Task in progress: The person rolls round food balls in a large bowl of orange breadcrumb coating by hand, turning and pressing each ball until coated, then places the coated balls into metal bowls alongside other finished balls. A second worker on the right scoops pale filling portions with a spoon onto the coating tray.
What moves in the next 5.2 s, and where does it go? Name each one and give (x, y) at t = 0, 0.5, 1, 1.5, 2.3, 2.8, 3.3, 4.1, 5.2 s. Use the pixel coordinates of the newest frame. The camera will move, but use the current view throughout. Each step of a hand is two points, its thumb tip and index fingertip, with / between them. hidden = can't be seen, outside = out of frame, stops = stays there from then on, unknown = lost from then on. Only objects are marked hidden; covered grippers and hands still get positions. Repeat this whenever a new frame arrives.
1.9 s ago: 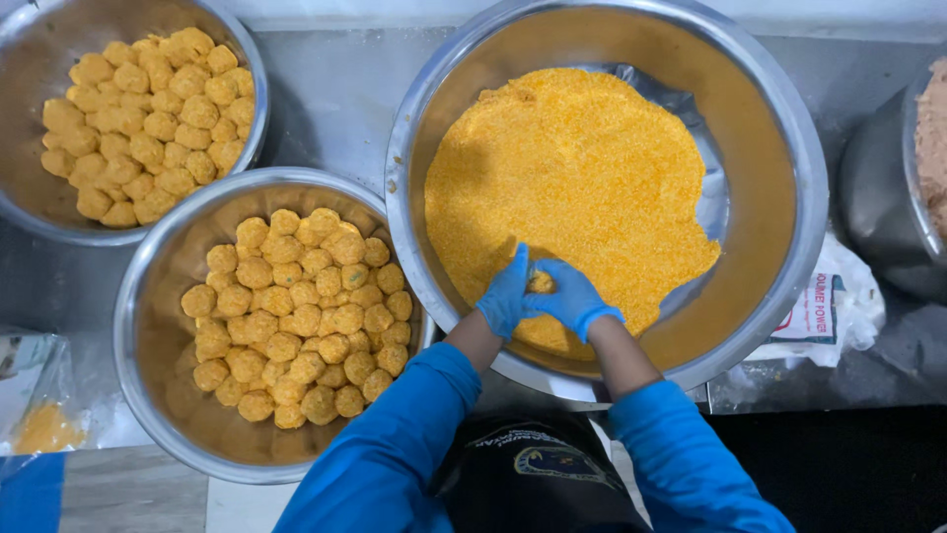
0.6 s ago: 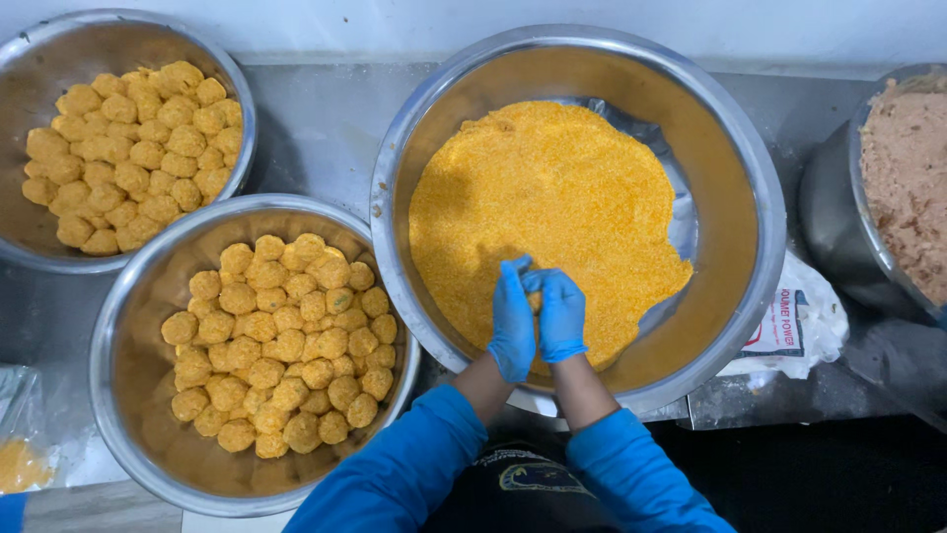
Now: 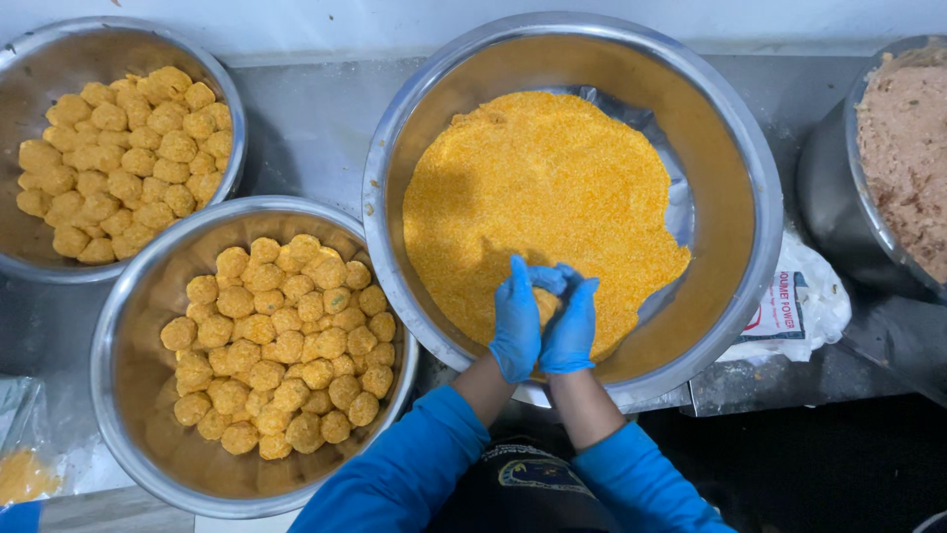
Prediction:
breadcrumb-coated food ball: (545, 303) (560, 304) (554, 307) (548, 308) (425, 307) (184, 383) hidden hidden hidden
left hand: (515, 261)/(554, 268) (530, 271)/(558, 273) (532, 273)/(549, 262) (527, 276)/(556, 282) (408, 285)/(426, 278) (160, 378)/(200, 367) (491, 289)/(497, 279) (506, 304)/(506, 314) (545, 199)/(532, 182)
right hand: (582, 282)/(556, 270) (597, 286)/(563, 279) (584, 280)/(552, 287) (581, 289)/(563, 285) (527, 274)/(521, 269) (502, 289)/(498, 290) (514, 291)/(518, 287) (476, 327)/(475, 311) (588, 207)/(588, 224)

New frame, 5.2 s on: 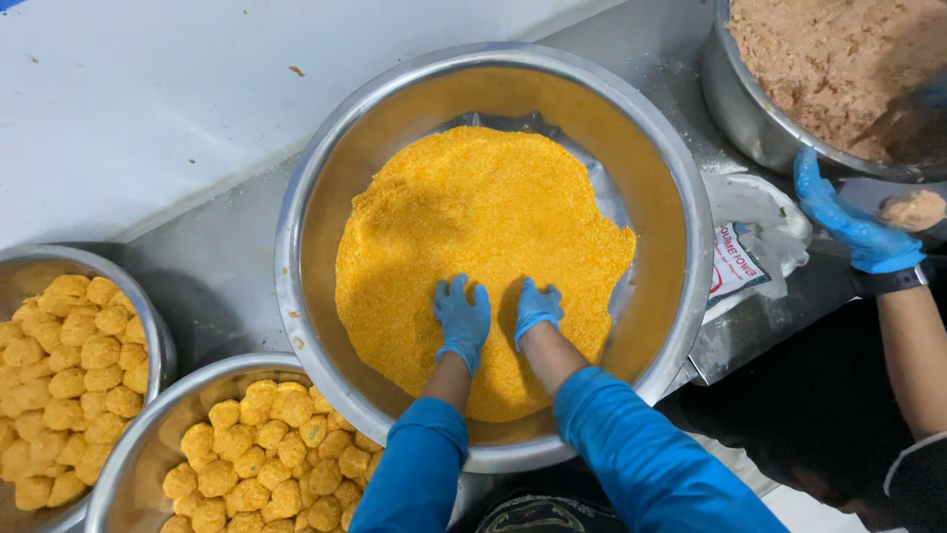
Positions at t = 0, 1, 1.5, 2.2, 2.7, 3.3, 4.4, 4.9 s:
breadcrumb-coated food ball: hidden (494, 373) (496, 422) (508, 437) (513, 435) hidden (462, 429) (485, 415)
left hand: (486, 285)/(467, 271) (478, 359)/(499, 342) (467, 386)/(497, 379) (466, 399)/(500, 397) (475, 406)/(501, 392) (469, 398)/(505, 380) (417, 402)/(453, 389) (463, 379)/(487, 362)
right hand: (534, 268)/(543, 278) (520, 349)/(508, 342) (525, 377)/(509, 371) (528, 382)/(501, 382) (532, 378)/(502, 380) (509, 410)/(501, 394) (505, 387)/(514, 344) (518, 364)/(500, 361)

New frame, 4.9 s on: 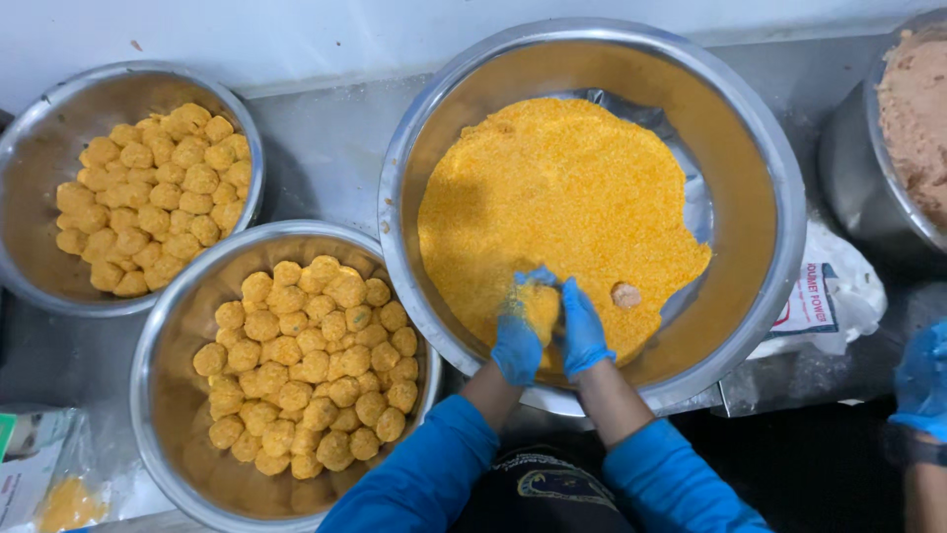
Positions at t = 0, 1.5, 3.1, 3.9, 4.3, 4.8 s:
breadcrumb-coated food ball: (533, 303) (549, 316) (358, 347) hidden hidden hidden
left hand: (517, 275)/(544, 269) (528, 287)/(556, 284) (367, 344)/(365, 332) (243, 407)/(272, 378) (491, 320)/(497, 315) (582, 276)/(572, 277)
right hand: (568, 283)/(550, 279) (589, 300)/(562, 300) (561, 302)/(552, 307) (554, 312)/(546, 317) (520, 348)/(541, 301) (567, 280)/(573, 291)

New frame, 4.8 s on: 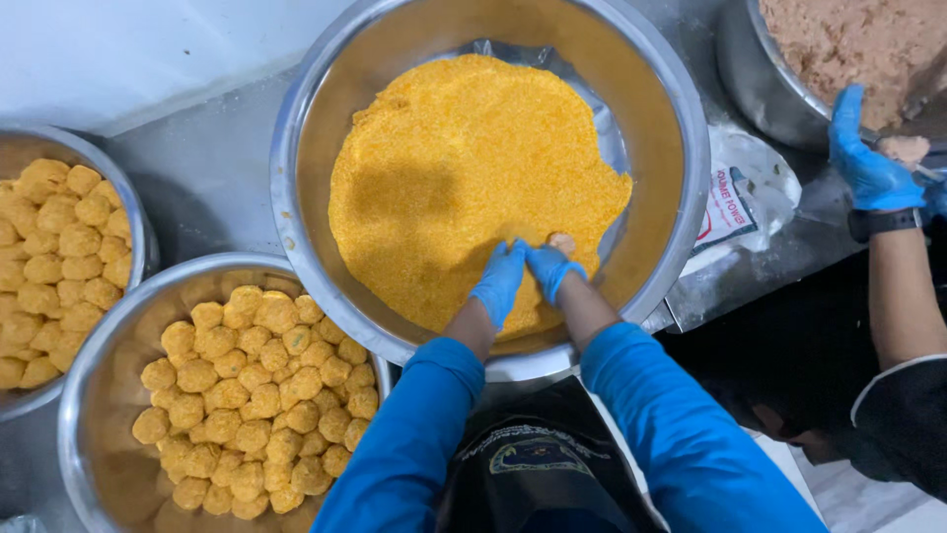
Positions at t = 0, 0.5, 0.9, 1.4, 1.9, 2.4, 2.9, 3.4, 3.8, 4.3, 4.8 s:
breadcrumb-coated food ball: (561, 243) (535, 257) (515, 268) (501, 258) (506, 271) (515, 273) (525, 283) (487, 289) (480, 279) (500, 258) (499, 270)
left hand: (522, 230)/(514, 233) (508, 242)/(471, 232) (489, 231)/(519, 231) (473, 242)/(497, 235) (475, 250)/(512, 240) (478, 249)/(517, 256) (483, 257)/(520, 259) (444, 271)/(483, 262) (446, 259)/(468, 248) (471, 250)/(502, 236) (465, 250)/(501, 241)
right hand: (509, 238)/(520, 247) (546, 226)/(563, 200) (513, 248)/(508, 236) (530, 232)/(507, 239) (525, 252)/(507, 254) (538, 252)/(517, 253) (554, 253)/(519, 257) (510, 264)/(523, 228) (509, 243)/(495, 239) (521, 233)/(512, 227) (521, 246)/(503, 246)

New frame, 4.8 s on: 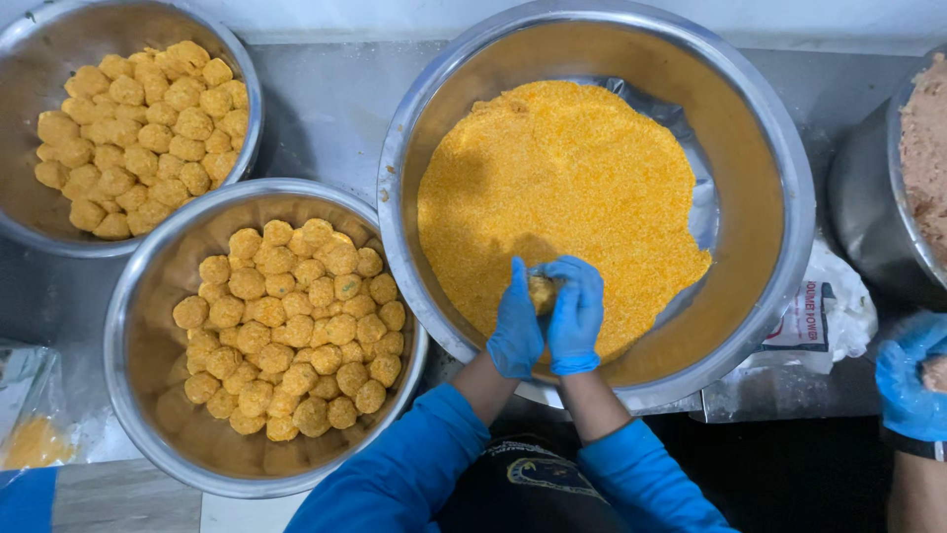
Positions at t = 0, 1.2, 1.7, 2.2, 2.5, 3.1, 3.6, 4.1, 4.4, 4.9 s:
breadcrumb-coated food ball: (542, 293) (559, 311) (396, 312) hidden hidden hidden hidden hidden hidden hidden
breadcrumb-coated food ball: (935, 373) (935, 373) (935, 373) (935, 373) (935, 373) (935, 373) (656, 56) (612, 151) (582, 215) (584, 321)
left hand: (516, 263)/(552, 267) (537, 268)/(563, 260) (373, 293)/(393, 279) (327, 284)/(331, 277) (456, 253)/(461, 245) (602, 174)/(596, 164) (586, 156)/(575, 141) (537, 213)/(527, 219) (535, 224)/(559, 225) (533, 270)/(557, 269)
right hand: (575, 279)/(556, 273) (568, 290)/(552, 299) (546, 290)/(530, 294) (553, 303)/(539, 305) (549, 282)/(563, 266) (627, 181)/(605, 176) (633, 118)/(627, 122) (562, 186)/(575, 169) (552, 251)/(557, 223) (576, 271)/(560, 269)

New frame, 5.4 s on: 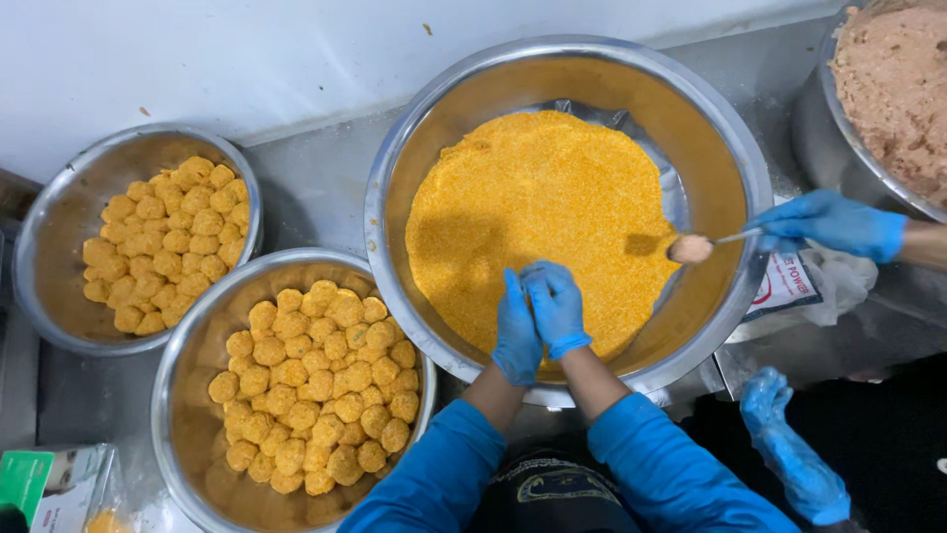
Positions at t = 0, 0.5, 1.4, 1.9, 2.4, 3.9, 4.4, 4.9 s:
breadcrumb-coated food ball: hidden hidden (537, 294) (550, 297) (543, 302) (392, 345) (395, 358) hidden
left hand: (511, 276)/(538, 275) (508, 271)/(538, 270) (510, 270)/(543, 271) (522, 265)/(552, 274) (507, 268)/(535, 265) (384, 335)/(398, 329) (466, 301)/(467, 290) (565, 281)/(543, 283)
right hand: (547, 270)/(534, 275) (544, 272)/(531, 276) (554, 275)/(540, 277) (581, 274)/(558, 264) (573, 270)/(540, 275) (563, 278)/(551, 289) (530, 322)/(542, 284) (544, 290)/(546, 305)

